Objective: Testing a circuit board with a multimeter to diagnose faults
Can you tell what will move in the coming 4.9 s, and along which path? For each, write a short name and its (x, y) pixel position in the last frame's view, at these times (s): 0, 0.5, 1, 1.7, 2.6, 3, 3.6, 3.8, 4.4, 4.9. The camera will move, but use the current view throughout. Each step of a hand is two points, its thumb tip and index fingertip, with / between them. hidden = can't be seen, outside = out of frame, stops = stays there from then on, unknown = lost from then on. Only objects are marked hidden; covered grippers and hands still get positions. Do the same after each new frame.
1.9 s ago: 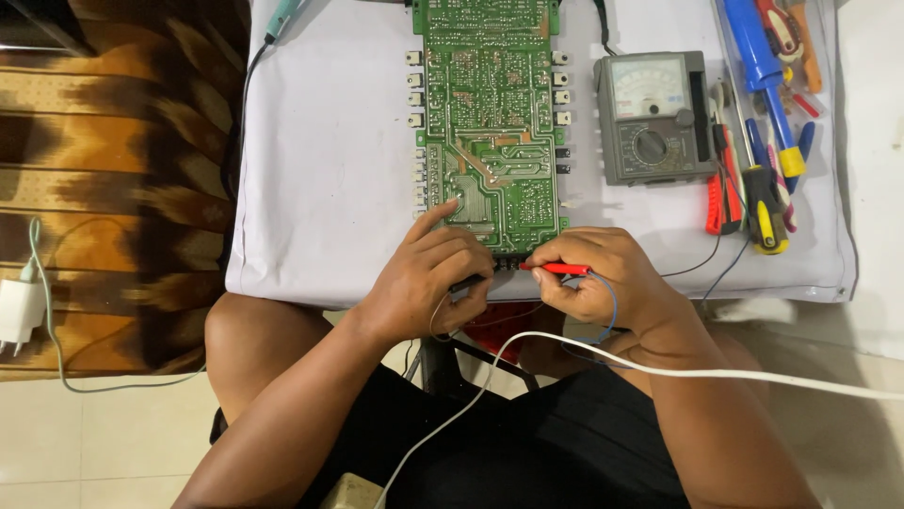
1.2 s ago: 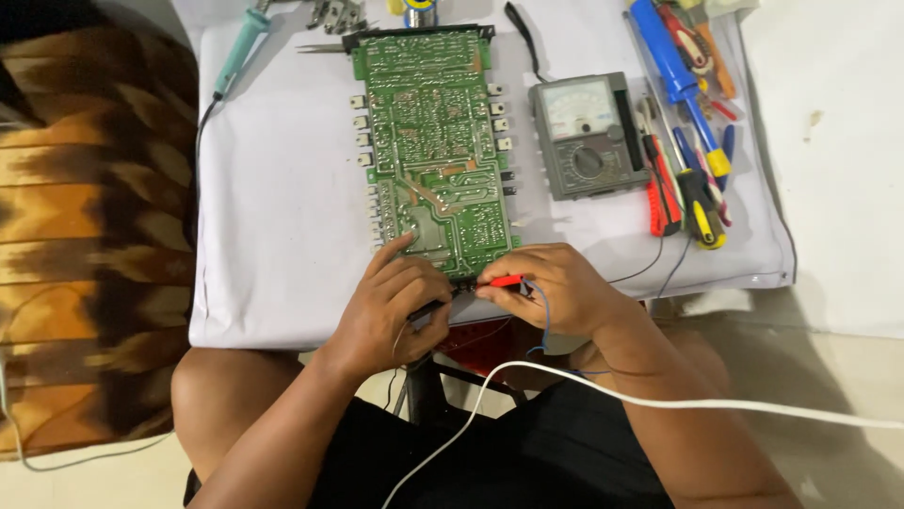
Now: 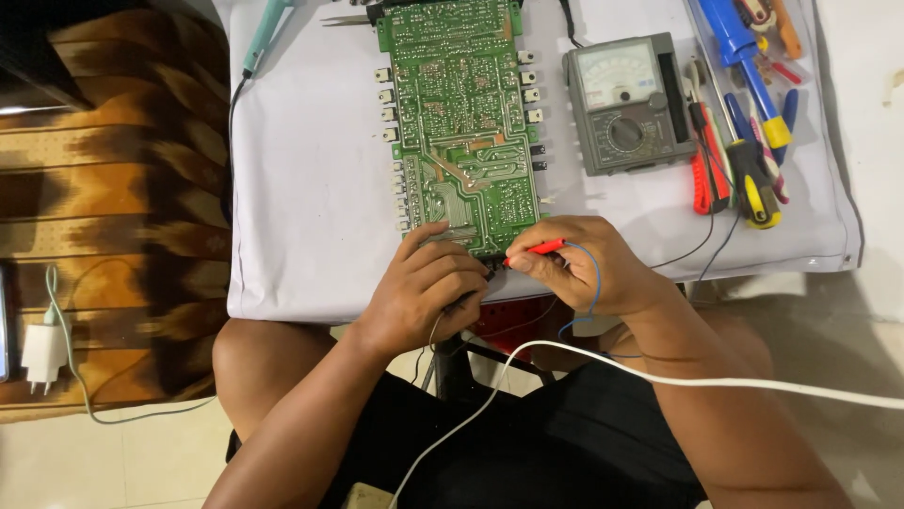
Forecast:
red multimeter probe: (540, 249) (535, 249) (534, 248) (526, 247) (518, 250) (518, 251) (516, 251) (517, 252) (530, 241) (568, 233)
black multimeter probe: (462, 301) hidden hidden (485, 313) (486, 317) (483, 323) (484, 322) (486, 322) (478, 317) (461, 310)
left hand: (489, 288)/(484, 286) (496, 296)/(488, 296) (496, 295)/(491, 295) (494, 301)/(495, 302) (497, 293)/(500, 299) (502, 296)/(496, 302) (505, 295)/(497, 301) (504, 296)/(499, 300) (501, 299)/(500, 296) (496, 298)/(493, 286)
right hand: (510, 255)/(511, 258) (506, 256)/(509, 262) (505, 255)/(506, 261) (497, 255)/(500, 258) (493, 261)/(493, 262) (492, 263)/(494, 262) (493, 263)/(494, 262) (493, 263)/(494, 262) (499, 249)/(491, 251) (541, 237)/(537, 234)

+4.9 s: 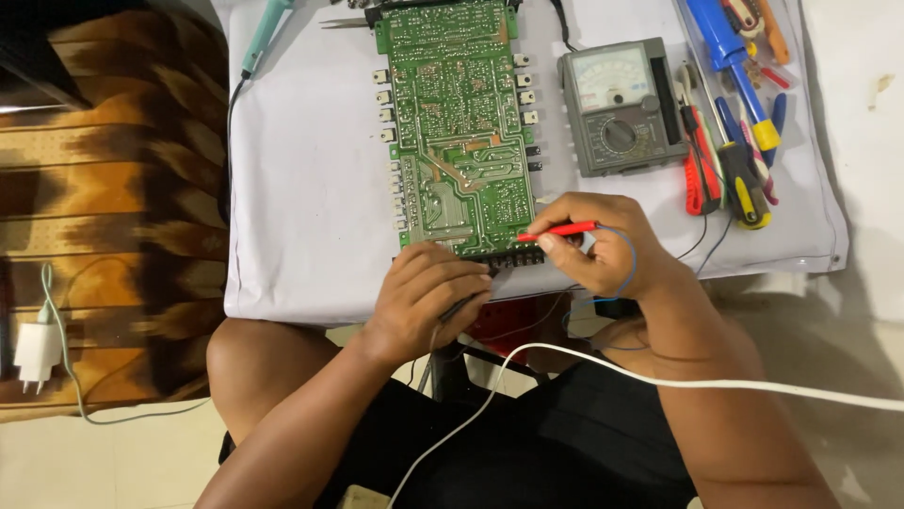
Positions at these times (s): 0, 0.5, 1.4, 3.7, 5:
red multimeter probe: (564, 230) (568, 248) (562, 243) (563, 198) hidden
black multimeter probe: (458, 305) (473, 293) (474, 288) (507, 250) (445, 263)
left hand: (492, 294)/(490, 282) (503, 284)/(501, 273) (500, 277)/(498, 273) (500, 272)/(498, 254) (471, 266)/(466, 254)
right hand: (537, 234)/(532, 231) (547, 250)/(547, 254) (538, 250)/(540, 254) (529, 217)/(526, 210) (526, 202)/(516, 187)

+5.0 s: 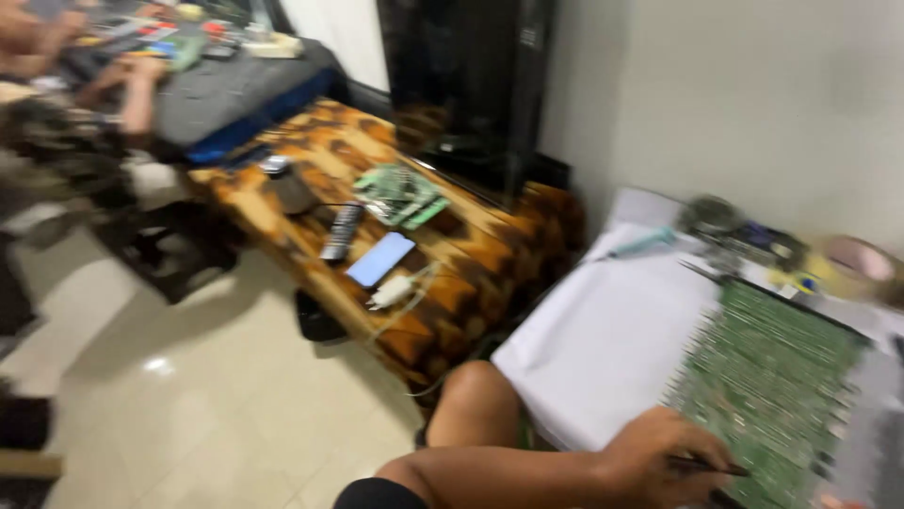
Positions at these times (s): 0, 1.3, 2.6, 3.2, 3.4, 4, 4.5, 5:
red multimeter probe: hidden outside hidden outside outside (824, 505) outside outside
black multimeter probe: (702, 465) (818, 481) hidden (798, 475) (794, 473) (787, 467) (795, 477) (801, 473)
cream power strip: hidden outside (536, 311) (597, 360) (592, 363) (599, 353) (596, 346) (593, 354)
left hand: (729, 486)/(725, 475) outside (513, 350)/(515, 298) (572, 388)/(573, 342) (543, 398)/(545, 324) (487, 338)/(498, 333) (513, 366)/(516, 310) (562, 382)/(548, 335)
right hand: (766, 497)/(761, 476) (808, 500)/(814, 473) unknown

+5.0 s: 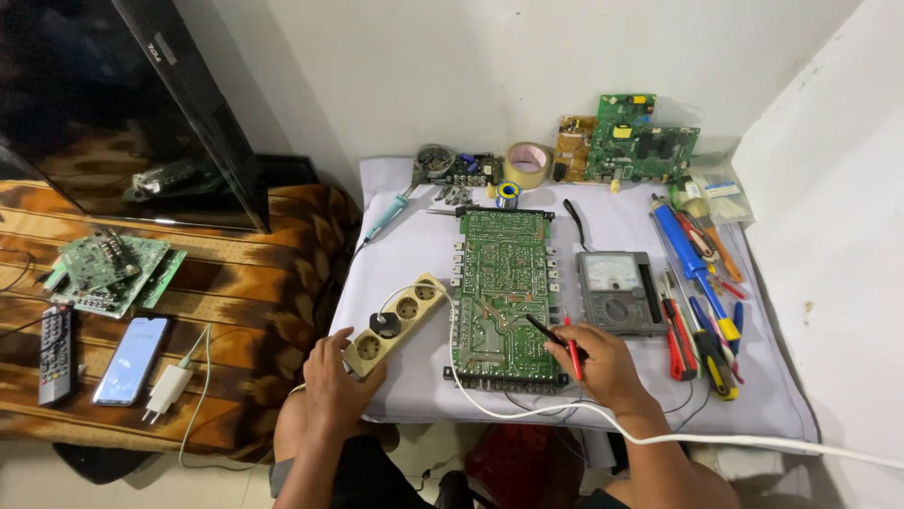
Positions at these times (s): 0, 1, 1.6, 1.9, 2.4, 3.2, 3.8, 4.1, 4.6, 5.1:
red multimeter probe: (572, 351) (576, 334) (602, 328) (593, 322) (573, 358) stops
black multimeter probe: (545, 331) (561, 332) (551, 327) (551, 327) (551, 327) (551, 327) (551, 327) (561, 328) (577, 330) (576, 325)
right hand: (547, 350)/(553, 334) (561, 335)/(558, 319) (606, 322)/(586, 289) (609, 318)/(592, 284) (591, 318)/(583, 293) (576, 329)/(571, 301) (567, 334)/(563, 314) (548, 341)/(538, 332) (615, 343)/(585, 348) (595, 363)/(573, 352)

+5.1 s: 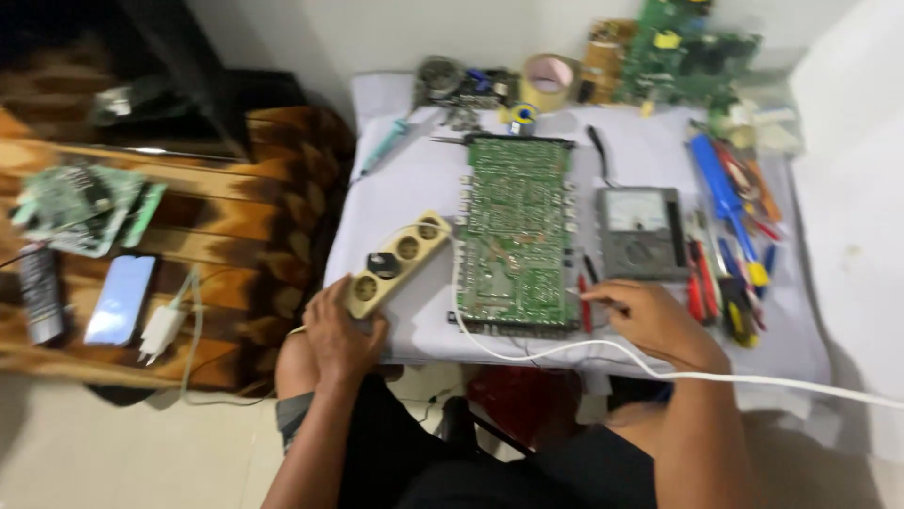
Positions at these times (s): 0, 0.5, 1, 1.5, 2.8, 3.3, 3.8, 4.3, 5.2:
red multimeter probe: (585, 304) (590, 294) (600, 295) (544, 314) (447, 302) (450, 305) (451, 306) (450, 307) (443, 308)
black multimeter probe: (592, 271) (599, 283) (606, 289) (536, 286) (522, 332) (515, 328) (516, 325) (511, 327) (515, 320)
left hand: (376, 318)/(347, 278) (380, 313)/(350, 273) (381, 314)/(339, 275) (533, 351)/(553, 341) (464, 302)/(459, 292) (468, 299)/(462, 296) (469, 301)/(462, 297) (470, 303)/(463, 295) (467, 305)/(457, 301)
right hand: (609, 311)/(586, 298) (586, 315)/(595, 288) (601, 312)/(611, 300) (548, 321)/(555, 309) (507, 325)/(506, 315) (497, 317)/(495, 310) (496, 316)/(494, 309) (492, 315)/(491, 310) (503, 313)/(496, 304)

